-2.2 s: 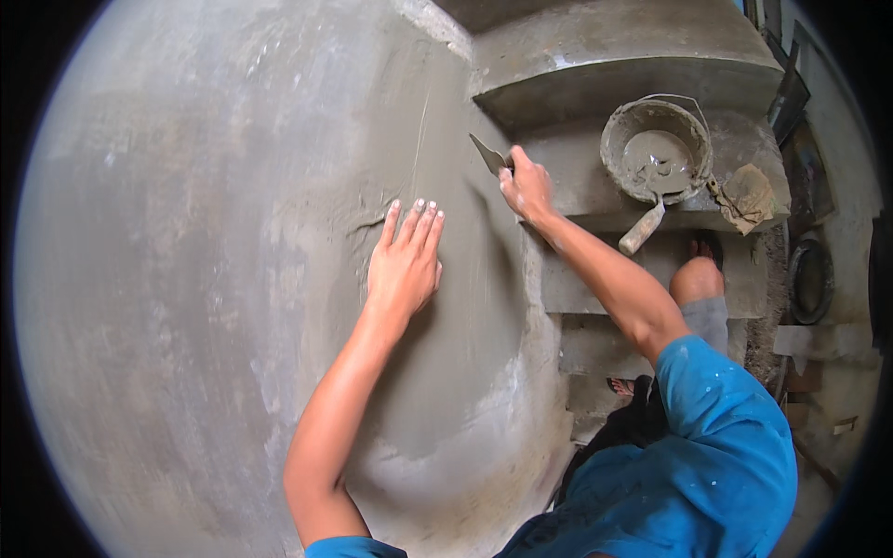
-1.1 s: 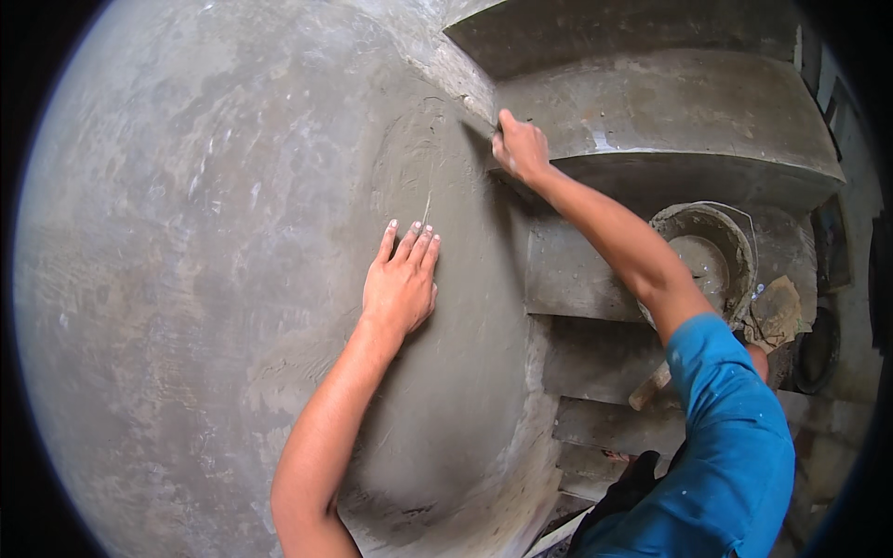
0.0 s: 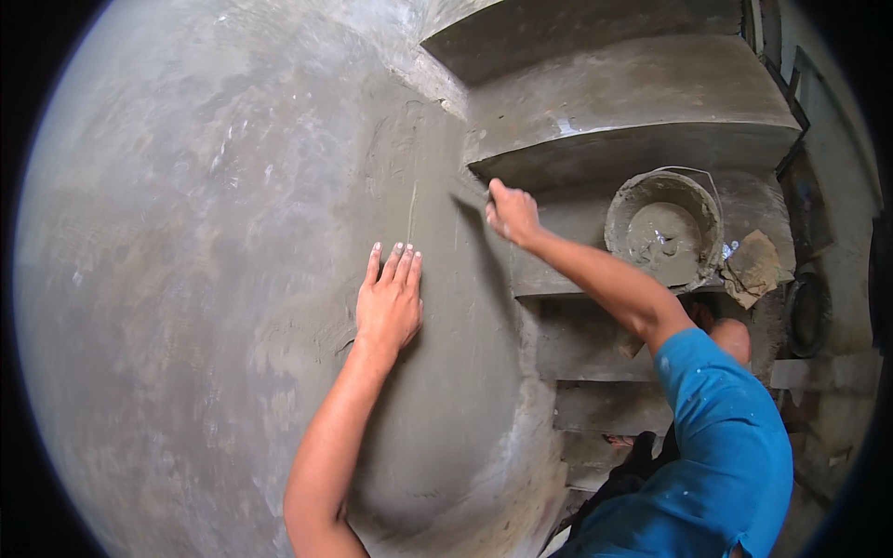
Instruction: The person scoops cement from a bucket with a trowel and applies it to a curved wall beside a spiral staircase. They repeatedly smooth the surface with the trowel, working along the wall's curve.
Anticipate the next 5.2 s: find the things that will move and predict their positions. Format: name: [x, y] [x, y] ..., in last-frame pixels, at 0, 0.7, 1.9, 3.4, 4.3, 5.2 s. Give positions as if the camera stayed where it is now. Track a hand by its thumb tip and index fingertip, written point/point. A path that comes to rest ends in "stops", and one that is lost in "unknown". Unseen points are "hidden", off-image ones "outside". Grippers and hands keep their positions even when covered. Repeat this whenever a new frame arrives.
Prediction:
flat cement-covered scraper: [472, 188] [461, 236] [479, 273] [464, 200] [413, 184] [399, 432]
left hand: [412, 295]/[414, 254] [424, 303]/[425, 265] [416, 406]/[421, 367] [398, 345]/[398, 301] [383, 329]/[382, 283] [353, 399]/[348, 355]
right hand: [490, 211]/[497, 200] [480, 255]/[481, 245] [496, 290]/[501, 279] [481, 211]/[491, 203] [428, 211]/[432, 202] [423, 460]/[417, 449]

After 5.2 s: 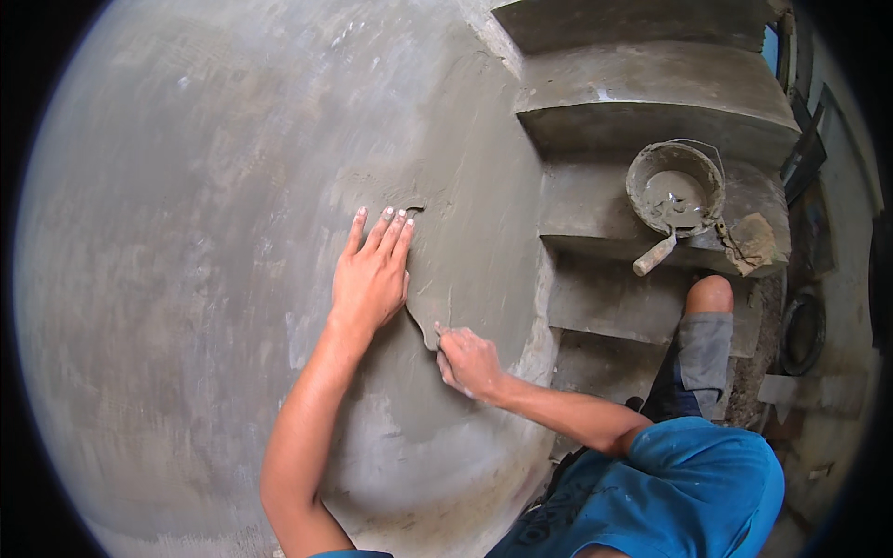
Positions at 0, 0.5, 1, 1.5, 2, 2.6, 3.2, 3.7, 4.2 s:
flat cement-covered scraper: [427, 321] [444, 406] [439, 406] [500, 357] [538, 328] [425, 206] [420, 166] [451, 184] [409, 242]
left hand: [399, 267]/[406, 222] [385, 293]/[391, 244] [397, 309]/[402, 259] [382, 410]/[353, 380] [548, 368]/[553, 364] [503, 367]/[498, 354] [496, 401]/[486, 387] [503, 403]/[493, 389] [497, 416]/[492, 402]
right hand: [444, 354]/[441, 340] [475, 414]/[481, 409] [454, 426]/[460, 420] [528, 367]/[534, 361] [567, 345]/[568, 344] [449, 239]/[446, 212] [449, 197]/[431, 176] [464, 211]/[457, 191] [424, 291]/[414, 256]

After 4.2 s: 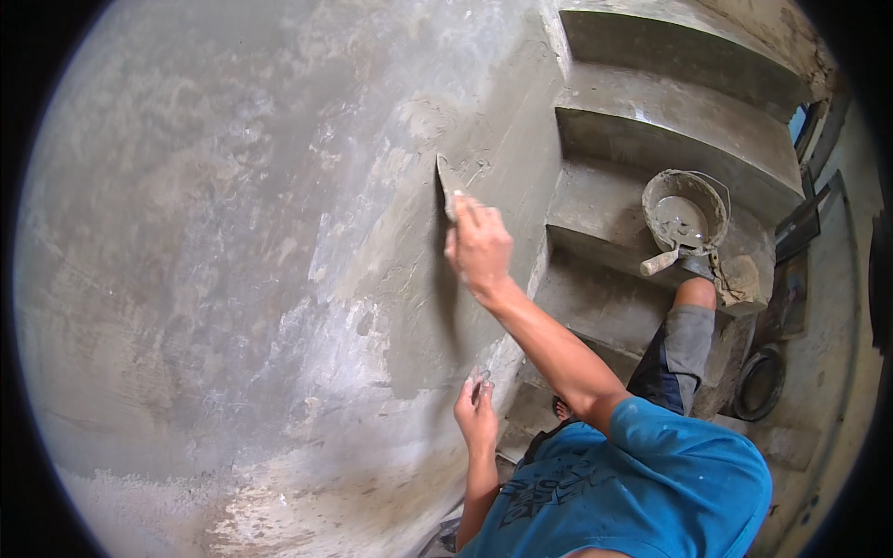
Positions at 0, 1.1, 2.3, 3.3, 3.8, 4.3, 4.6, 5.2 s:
flat cement-covered scraper: [449, 186] [426, 145] [683, 216] [669, 207] [680, 205] [710, 190] [710, 182] [697, 209]
wooden-handled trowel: [664, 259] [664, 259] [664, 259] [664, 259] [664, 259] [668, 226] [682, 200] [682, 201]
left hand: [485, 385]/[480, 370] [512, 371]/[501, 355] [657, 271]/[644, 270] [627, 281]/[624, 286] [639, 280]/[629, 277] [659, 246]/[644, 245] [664, 210]/[655, 207] [673, 211]/[660, 205]
right hand: [450, 239]/[451, 201] [425, 112]/[448, 132] [690, 203]/[695, 208] [682, 208]/[678, 209] [690, 202]/[694, 207] [716, 186]/[719, 191] [716, 181]/[718, 184] [699, 204]/[700, 201]

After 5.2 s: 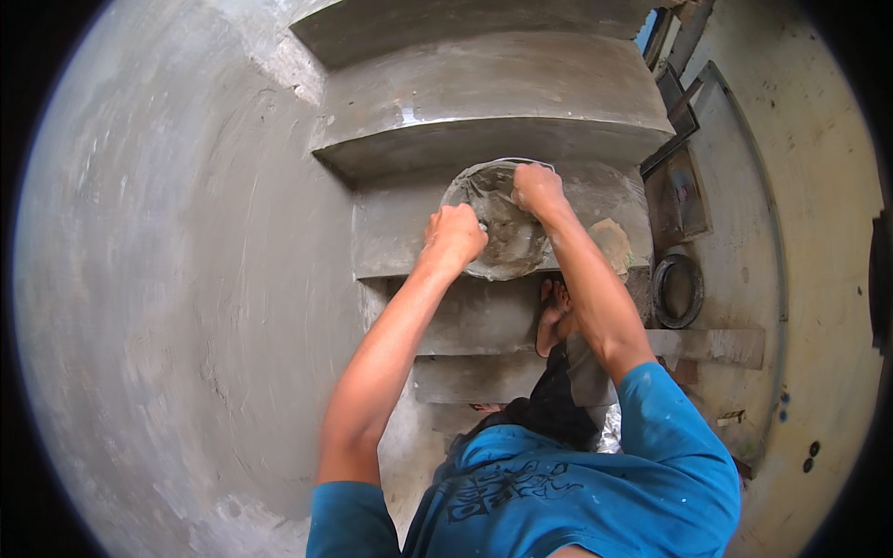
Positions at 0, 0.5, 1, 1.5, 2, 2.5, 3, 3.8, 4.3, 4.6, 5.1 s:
wooden-handled trowel: [483, 223] [498, 216] [522, 236] [523, 226] [522, 236] [512, 240] [514, 197] [306, 363] [235, 432] [255, 403] [247, 352]
left hand: [479, 231]/[462, 227] [495, 202]/[483, 208] [513, 286]/[499, 264] [460, 277]/[482, 263] [457, 276]/[483, 268] [454, 276]/[482, 269] [427, 298]/[434, 285] [223, 430]/[202, 400] [205, 453]/[180, 423] [195, 461]/[166, 432] [198, 442]/[175, 412]
right hand: [521, 191]/[523, 185] [515, 188]/[531, 187] [515, 224]/[524, 220] [552, 213]/[560, 207] [536, 231]/[551, 225] [554, 234]/[563, 244] [562, 237]/[551, 230] [345, 403]/[348, 386] [272, 456]/[272, 442] [297, 439]/[299, 419] [284, 366]/[288, 354]

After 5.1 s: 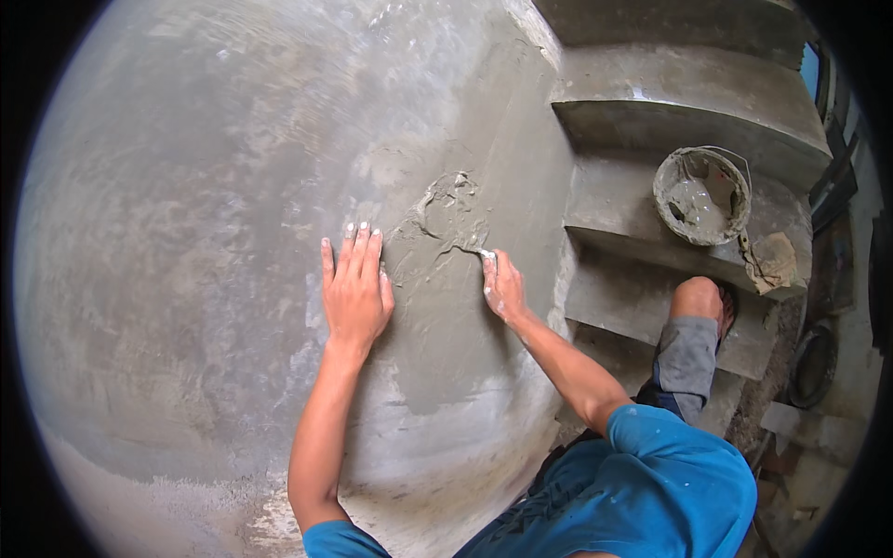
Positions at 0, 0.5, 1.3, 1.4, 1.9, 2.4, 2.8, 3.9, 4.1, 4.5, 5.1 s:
wooden-handled trowel: [458, 233] [442, 248] [424, 261] [451, 238] [454, 256] [481, 251] [417, 333] [440, 225] [425, 322] [412, 326] [410, 366]
left hand: [376, 275]/[375, 233] [379, 277]/[380, 234] [356, 265]/[357, 222] [356, 266]/[358, 223] [358, 262]/[359, 220] [388, 286]/[386, 246] [374, 287]/[368, 248] [357, 288]/[348, 250] [358, 289]/[348, 251] [356, 300]/[342, 260] [362, 306]/[350, 264]
right hand: [485, 262]/[491, 254] [473, 279]/[480, 267] [460, 292]/[469, 278] [472, 272]/[481, 259] [474, 291]/[477, 286] [492, 293]/[498, 288] [448, 361]/[452, 346] [481, 256]/[485, 263] [471, 333]/[474, 326] [443, 367]/[449, 357] [449, 383]/[455, 374]

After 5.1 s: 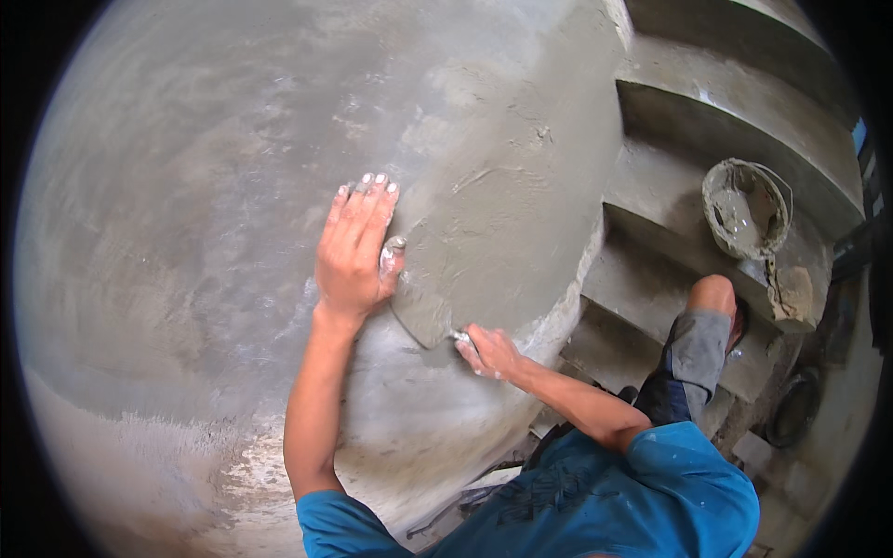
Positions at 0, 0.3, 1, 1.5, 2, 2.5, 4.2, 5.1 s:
wooden-handled trowel: [423, 315] [429, 291] [558, 158] [484, 294] [504, 206] [516, 169] [444, 309] [463, 346]
left hand: [396, 237]/[390, 187] [396, 238]/[393, 190] [398, 240]/[396, 192] [404, 237]/[402, 189] [402, 238]/[401, 190] [409, 235]/[409, 186] [414, 230]/[415, 186] [415, 249]/[408, 191]
right hand: [462, 340]/[469, 331] [462, 333]/[473, 325] [573, 186]/[582, 199] [509, 303]/[519, 304] [519, 235]/[531, 243] [527, 205]/[539, 214] [467, 330]/[485, 326] [494, 350]/[513, 338]

